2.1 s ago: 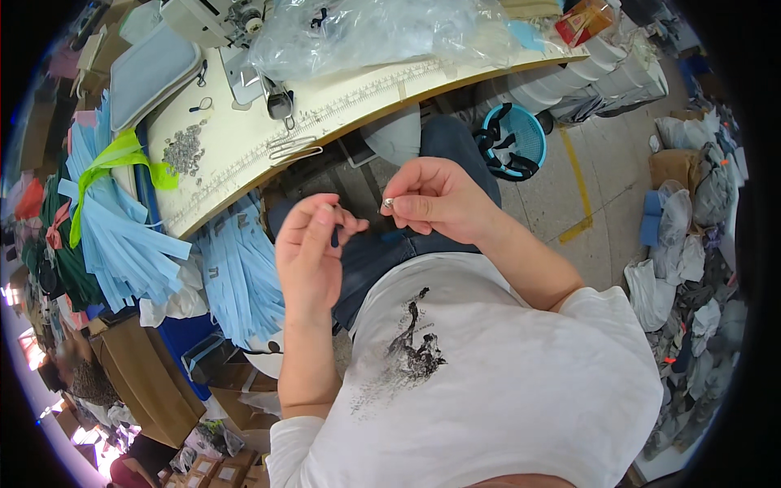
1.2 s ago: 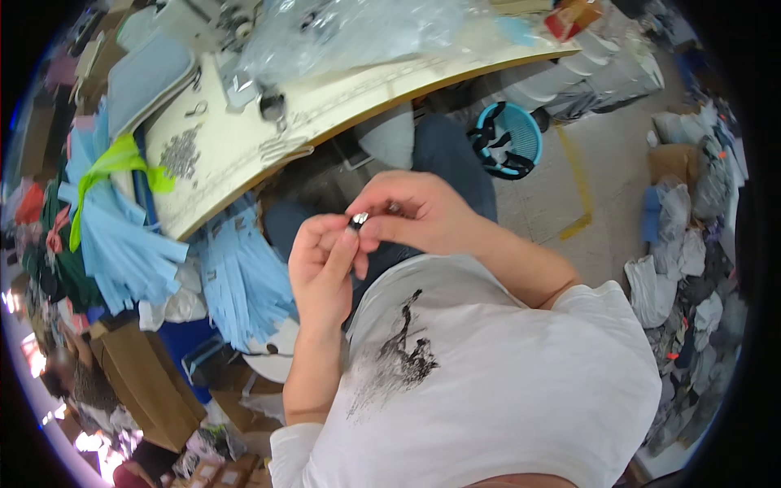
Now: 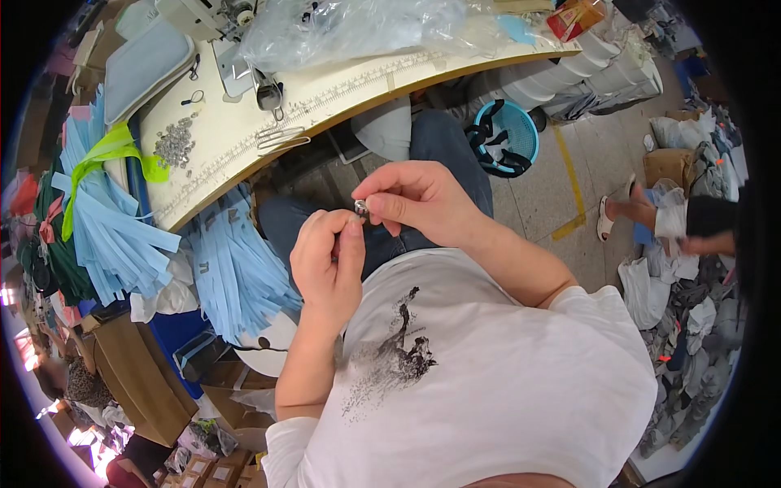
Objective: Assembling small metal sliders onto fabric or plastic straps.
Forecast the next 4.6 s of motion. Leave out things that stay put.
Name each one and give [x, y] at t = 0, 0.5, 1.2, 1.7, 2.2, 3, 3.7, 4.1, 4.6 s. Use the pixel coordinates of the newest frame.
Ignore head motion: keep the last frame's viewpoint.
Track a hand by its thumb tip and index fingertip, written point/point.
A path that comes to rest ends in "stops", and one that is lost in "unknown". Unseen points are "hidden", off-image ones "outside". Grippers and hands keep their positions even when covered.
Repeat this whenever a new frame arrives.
dark blue zipper pull cord: [362, 217] [355, 209] [350, 217] [346, 220] [350, 215] [356, 201] [363, 189] [360, 187] outside
small silver zipper slider: [360, 206] [357, 205] [352, 214] [351, 216] [357, 212] [355, 211] [353, 211] [356, 214] [301, 13]
left hand: [355, 221]/[355, 223] [354, 219]/[349, 211] [356, 219]/[342, 210] [360, 224]/[341, 212] [359, 219]/[345, 205] [358, 214]/[354, 201] [350, 217]/[343, 201] [353, 225]/[350, 209] [268, 190]/[267, 173]
right hand: [373, 203]/[359, 199] [371, 209]/[359, 197] [372, 191]/[364, 183] [372, 195]/[359, 190] [372, 187]/[367, 179] [371, 199]/[372, 184] [375, 168]/[367, 173] [367, 155]/[360, 163] outside

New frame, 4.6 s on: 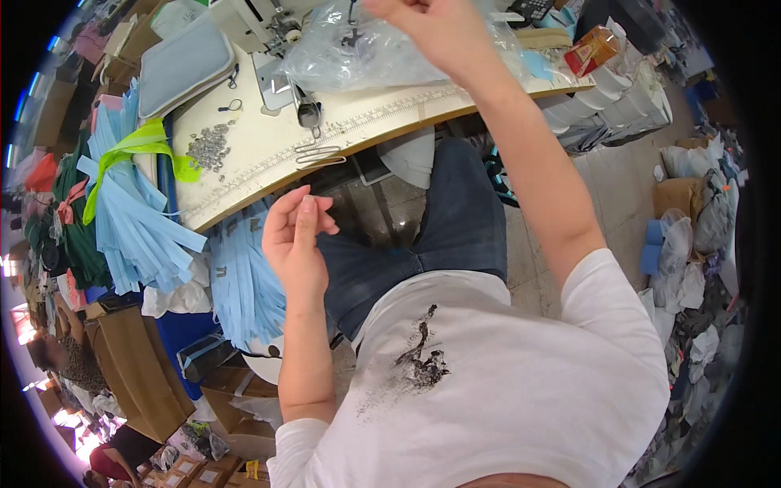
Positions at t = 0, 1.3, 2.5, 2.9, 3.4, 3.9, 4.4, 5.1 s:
dark blue zipper pull cord: [351, 15] [360, 32] hidden hidden hidden hidden hidden hidden
dark blue zipper pull cord: [229, 106] hidden [375, 228] hidden hidden hidden [377, 234] [383, 221]
small silver zipper slider: hidden [414, 211] [382, 227] [379, 225] [388, 223] [389, 223] [373, 237] [375, 231]
left hand: [304, 202]/[304, 186] [331, 205]/[336, 185] [370, 232]/[367, 227] [373, 235]/[370, 227] [384, 234]/[377, 231] [385, 231]/[380, 222] [380, 239]/[369, 233] [379, 238]/[376, 225]
right hand: [385, 8]/[383, 1] [424, 197]/[410, 206] [394, 235]/[385, 222] [393, 230]/[381, 219] [397, 221]/[389, 215] [399, 215]/[389, 217] [402, 225]/[399, 213] [397, 224]/[392, 210]

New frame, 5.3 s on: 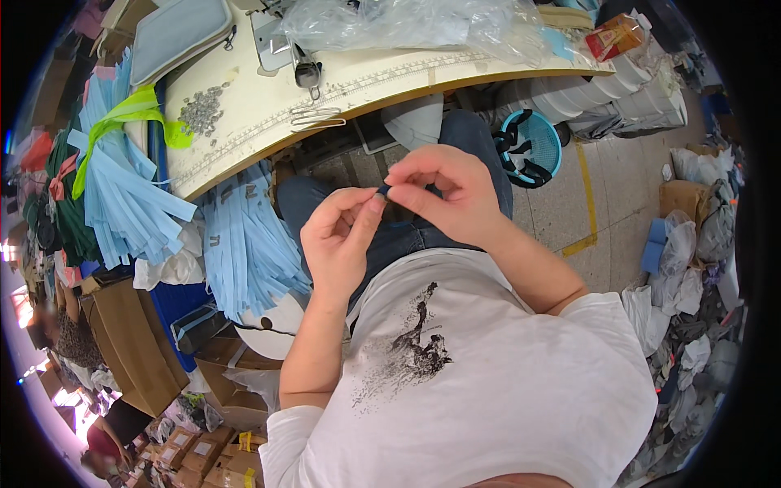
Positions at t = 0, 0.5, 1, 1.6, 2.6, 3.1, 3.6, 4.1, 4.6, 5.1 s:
dark blue zipper pull cord: [383, 190] [387, 190] [380, 183] outside hidden hidden hidden hidden hidden hidden
dark blue zipper pull cord: [229, 38] [229, 38] [229, 38] [229, 38] [207, 29] [190, 40] [157, 35] [211, 90] [322, 198] [347, 201]
left hand: [376, 206]/[374, 194] [376, 206]/[367, 183] [362, 212]/[358, 186] [260, 148]/[263, 140] [196, 31]/[196, 34] [183, 41]/[189, 44] [155, 39]/[161, 37] [294, 189]/[294, 181] [331, 202]/[338, 192] [331, 207]/[341, 191]
right hand: [401, 193]/[395, 172] [398, 190]/[393, 185] [396, 153]/[390, 161] outside [226, 96]/[224, 88] [234, 90]/[237, 80] [219, 50]/[219, 55] [308, 170]/[310, 179] [355, 195]/[353, 208] [373, 206]/[360, 211]

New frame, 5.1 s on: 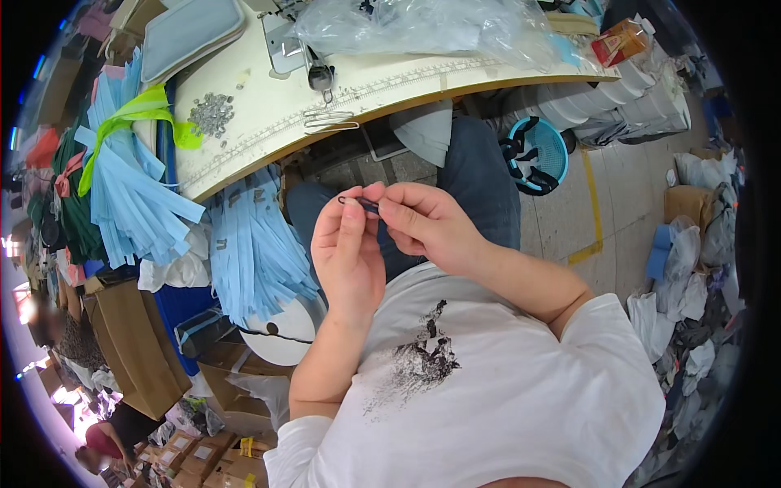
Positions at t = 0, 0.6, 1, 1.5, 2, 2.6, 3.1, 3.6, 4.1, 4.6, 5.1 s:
dark blue zipper pull cord: [362, 203] [368, 203] [352, 208] [357, 196] [381, 201] [402, 217] [403, 217] [405, 218] [409, 220] [404, 228] [397, 232]
small silver zipper slider: hidden hidden hidden hidden [428, 194] [412, 206] [409, 214] [406, 214] [409, 216] [394, 227] [389, 227]
left hand: [345, 209]/[355, 193] [349, 204]/[355, 186] [317, 195]/[338, 180] [351, 203]/[359, 192] [374, 212]/[378, 199] [393, 228]/[388, 219] [394, 232]/[395, 223] [396, 232]/[391, 215] [405, 228]/[401, 216] [393, 237]/[388, 225] [394, 239]/[381, 229]
right hand: [387, 208]/[374, 213] [386, 212]/[379, 213] [389, 210]/[383, 214] [409, 192]/[399, 187] [433, 171]/[415, 193] [419, 213]/[409, 198] [419, 225]/[405, 208] [417, 221]/[412, 209] [420, 216]/[415, 211] [421, 207]/[417, 199] [414, 244]/[407, 235]

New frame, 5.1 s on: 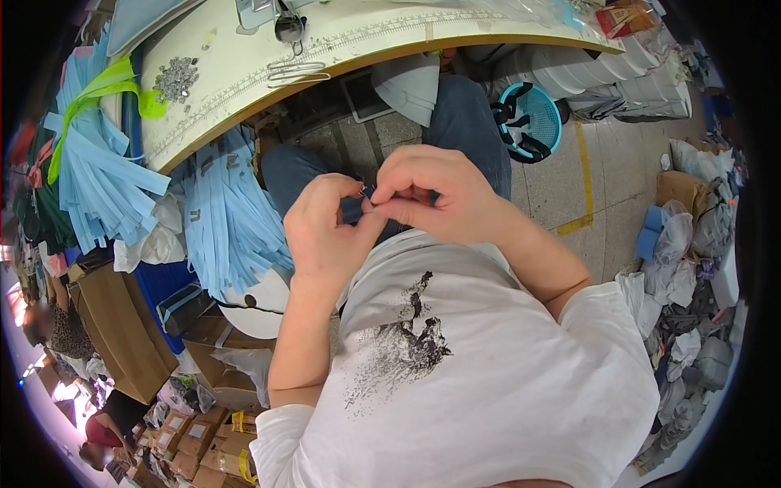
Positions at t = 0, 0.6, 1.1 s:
dark blue zipper pull cord: [370, 195] [381, 170] [381, 161]
left hand: [371, 203]/[356, 192] [367, 187]/[369, 174] [346, 186]/[358, 164]
right hand: [393, 209]/[385, 199] [401, 167]/[398, 148] [402, 150]/[396, 147]

